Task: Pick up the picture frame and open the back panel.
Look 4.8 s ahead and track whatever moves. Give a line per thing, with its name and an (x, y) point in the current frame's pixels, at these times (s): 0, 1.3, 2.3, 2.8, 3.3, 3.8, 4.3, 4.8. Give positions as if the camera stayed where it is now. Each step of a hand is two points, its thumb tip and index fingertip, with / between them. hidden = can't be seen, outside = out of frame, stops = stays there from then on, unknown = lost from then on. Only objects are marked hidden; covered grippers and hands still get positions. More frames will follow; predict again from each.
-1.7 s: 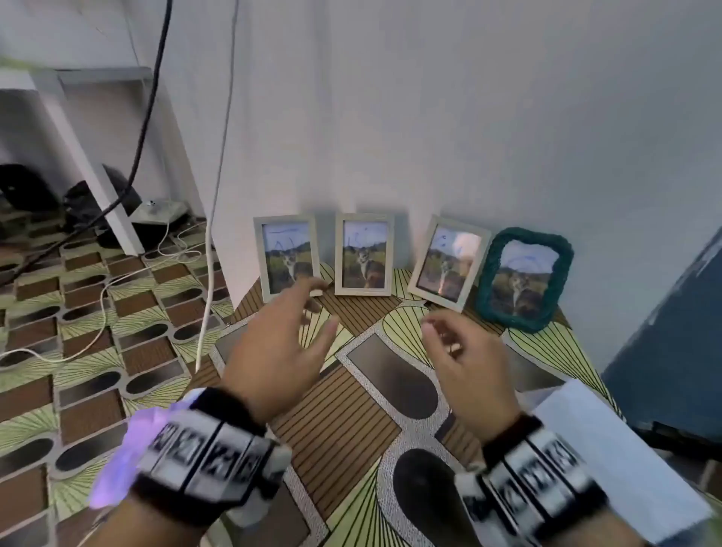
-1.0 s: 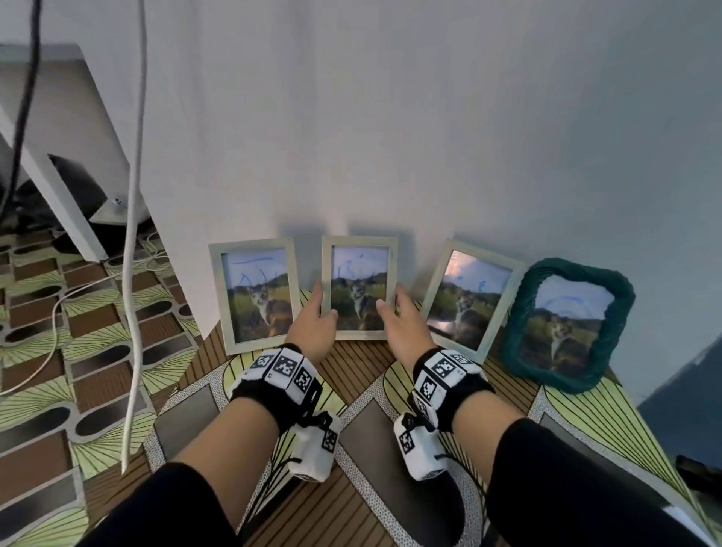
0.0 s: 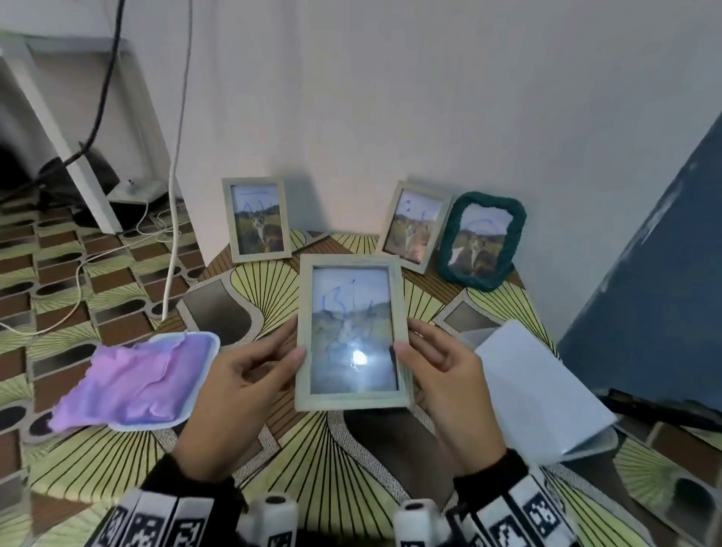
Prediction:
light wooden picture frame: (352, 332) (368, 377) (318, 409) (319, 407) (319, 404) (320, 402) (317, 405) (316, 414)
old cat photo with white back: (352, 330) (361, 377) hidden hidden hidden hidden hidden hidden
left hand: (301, 357)/(302, 318) (340, 356)/(359, 373) (282, 396)/(283, 356) (302, 387)/(295, 354) (296, 369)/(293, 342) (297, 373)/(293, 343) (263, 467)/(275, 433) (249, 486)/(263, 417)
right hand: (401, 346)/(403, 318) (392, 351)/(384, 332) (355, 394)/(345, 385) (349, 386)/(362, 380) (353, 380)/(380, 383) (361, 365)/(376, 373) (342, 362)/(337, 329) (358, 377)/(374, 374)

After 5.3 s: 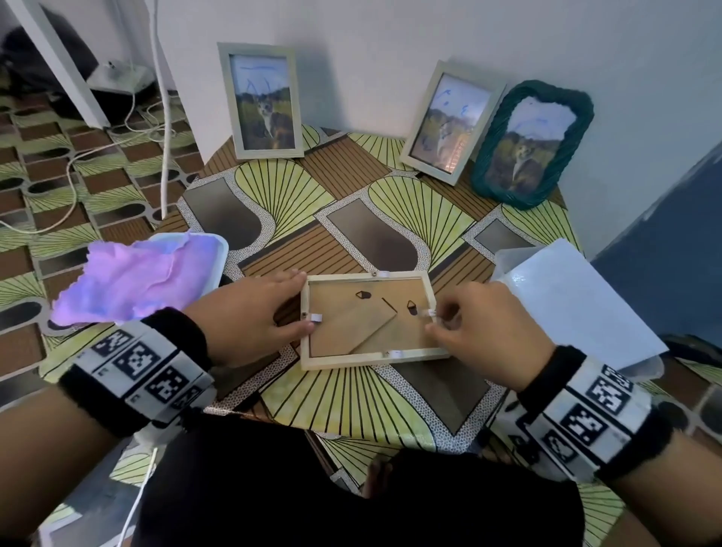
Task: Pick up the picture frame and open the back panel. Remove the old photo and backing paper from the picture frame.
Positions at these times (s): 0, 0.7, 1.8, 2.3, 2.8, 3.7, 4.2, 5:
light wooden picture frame: (369, 320) (367, 291) (367, 292) (364, 286) (358, 281) (373, 293) stops
brown back panel with stand: (369, 319) (372, 276) (370, 278) (369, 273) (362, 269) (383, 276) (381, 276) (278, 283)
left hand: (314, 322)/(308, 273) (326, 290)/(316, 276) (315, 266)/(300, 262) (323, 256)/(322, 237) (304, 275)/(300, 282) (370, 296)/(406, 263) (356, 279)/(394, 263) (258, 296)/(303, 259)
right hand: (424, 317)/(445, 328) (417, 280)/(436, 289) (420, 274)/(436, 283) (413, 285)/(432, 305) (395, 266)/(402, 272) (427, 315)/(411, 264) (415, 305)/(406, 261) (410, 308)/(409, 261)

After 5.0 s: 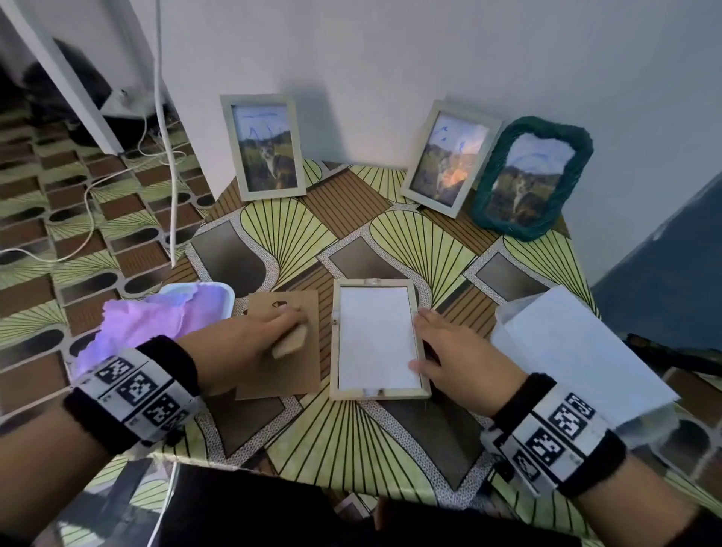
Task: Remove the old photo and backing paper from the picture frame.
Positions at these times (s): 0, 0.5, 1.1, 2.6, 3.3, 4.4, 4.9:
brown back panel with stand: (280, 344) (309, 348) stops
old cat photo with white back: (377, 337) (377, 337) (371, 342) (371, 336) (370, 336) (372, 332) (372, 276)
left hand: (263, 348)/(306, 308) (322, 307)/(338, 296) (362, 324)/(345, 293) (364, 325)/(345, 288) (363, 325)/(346, 288) (361, 325)/(350, 292) (353, 269)/(348, 229)
right hand: (410, 356)/(409, 306) (408, 309)/(407, 296) (386, 313)/(402, 300) (383, 321)/(403, 292) (383, 322)/(403, 294) (392, 322)/(397, 283) (425, 287)/(422, 267)

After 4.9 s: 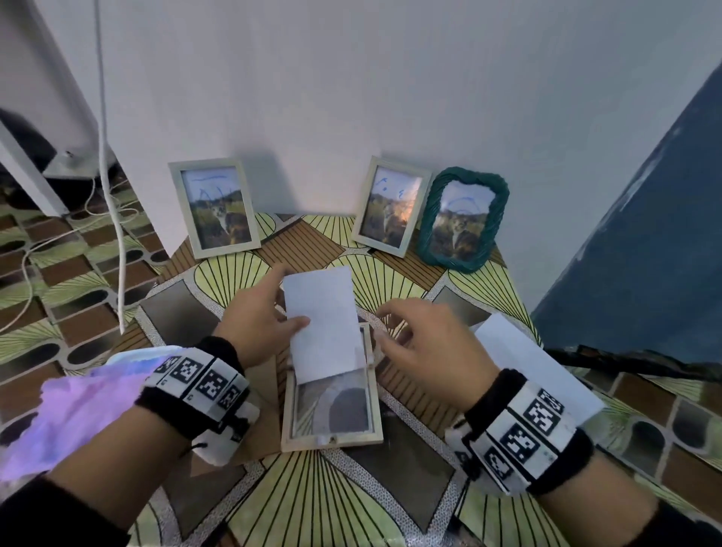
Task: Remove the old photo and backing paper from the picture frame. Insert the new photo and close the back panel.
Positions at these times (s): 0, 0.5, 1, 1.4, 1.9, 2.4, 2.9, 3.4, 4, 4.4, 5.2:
old cat photo with white back: (325, 324) (395, 337) (440, 374) (455, 390) (456, 404) stops
new photo with glossy white back: (536, 367) (536, 367) (521, 355) (515, 354) (510, 362) (507, 367) (504, 367) (507, 368) (555, 300) (481, 277) (338, 378)
clear plastic tray of sheets: (532, 378) (532, 378) (515, 366) (505, 365) (506, 369) (514, 372) (514, 372) (513, 373) (511, 373) stops
left hand: (308, 318)/(300, 281) (370, 324)/(361, 280) (416, 359)/(408, 317) (434, 369)/(417, 337) (455, 326)/(444, 289) (456, 352)/(446, 306) (455, 353)/(453, 307) (456, 353)/(448, 307) (457, 344)/(449, 303) (393, 286)/(396, 257) (293, 431)/(287, 364)
right hand: (374, 330)/(370, 310) (502, 436)/(496, 397) (501, 371)/(493, 382) (476, 380)/(473, 384) (517, 339)/(511, 345) (509, 317)/(521, 320) (503, 316)/(508, 307) (511, 311)/(512, 309) (561, 245)/(558, 248) (534, 221)/(533, 225) (362, 365)/(349, 325)

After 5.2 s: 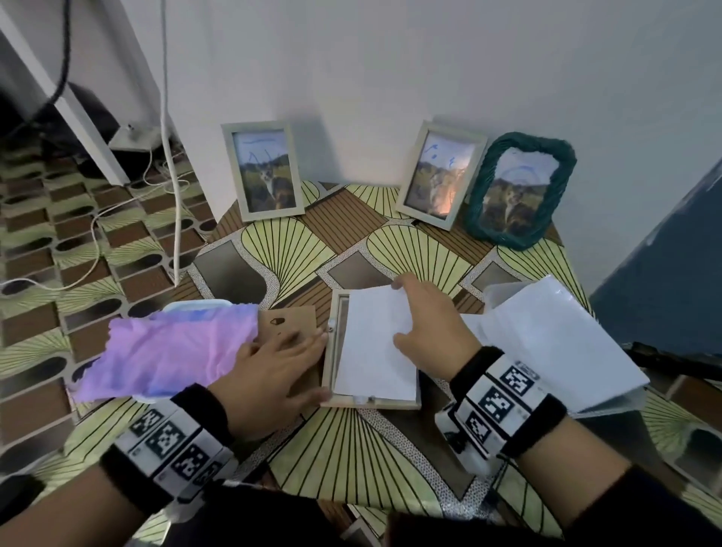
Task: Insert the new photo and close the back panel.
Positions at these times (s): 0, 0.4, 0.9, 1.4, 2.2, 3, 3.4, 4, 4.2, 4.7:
light wooden picture frame: (371, 350) (371, 350) (371, 350) (371, 350) (387, 357) stops
brown back panel with stand: (284, 344) (284, 344) (284, 344) (284, 344) (292, 367) (353, 341) (359, 346) (362, 353) stops
new photo with glossy white back: (378, 342) (370, 343) (368, 347) (368, 347) (386, 356) (407, 355) stops
left hand: (332, 387)/(328, 325) (333, 388)/(329, 326) (332, 389)/(329, 327) (327, 388)/(327, 328) (304, 415)/(317, 364) (359, 390)/(400, 365) (359, 373)/(368, 316) (362, 378)/(375, 327) (366, 374)/(384, 333) (359, 365)/(388, 335)
right hand: (402, 331)/(391, 290) (365, 356)/(378, 313) (361, 361)/(372, 314) (360, 368)/(372, 317) (400, 376)/(396, 331) (432, 340)/(439, 338) (432, 339)/(442, 335) (427, 342)/(421, 325) (424, 341)/(418, 319) (427, 362)/(417, 321)

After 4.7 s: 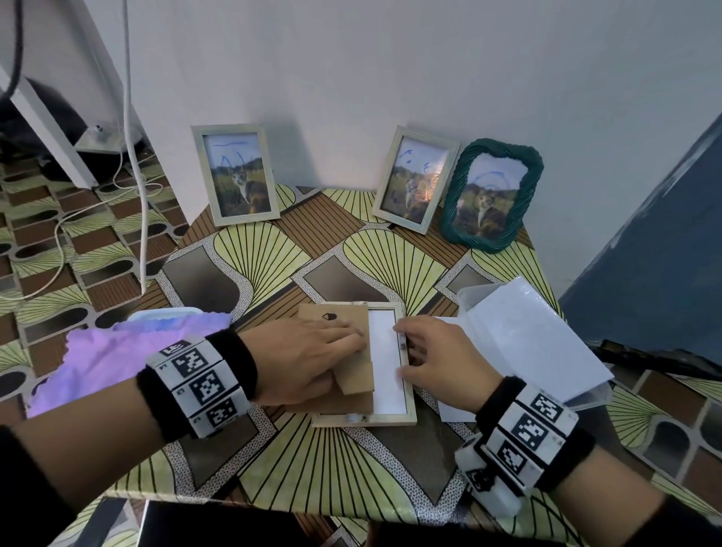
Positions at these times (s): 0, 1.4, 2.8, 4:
brown back panel with stand: (336, 358) (363, 364) stops
left hand: (333, 372)/(363, 341) (366, 399)/(389, 332) (331, 380)/(325, 326) (323, 456)/(351, 413)
right hand: (402, 366)/(393, 325) (399, 360)/(391, 323) (374, 383)/(384, 350) (369, 311)/(360, 291)

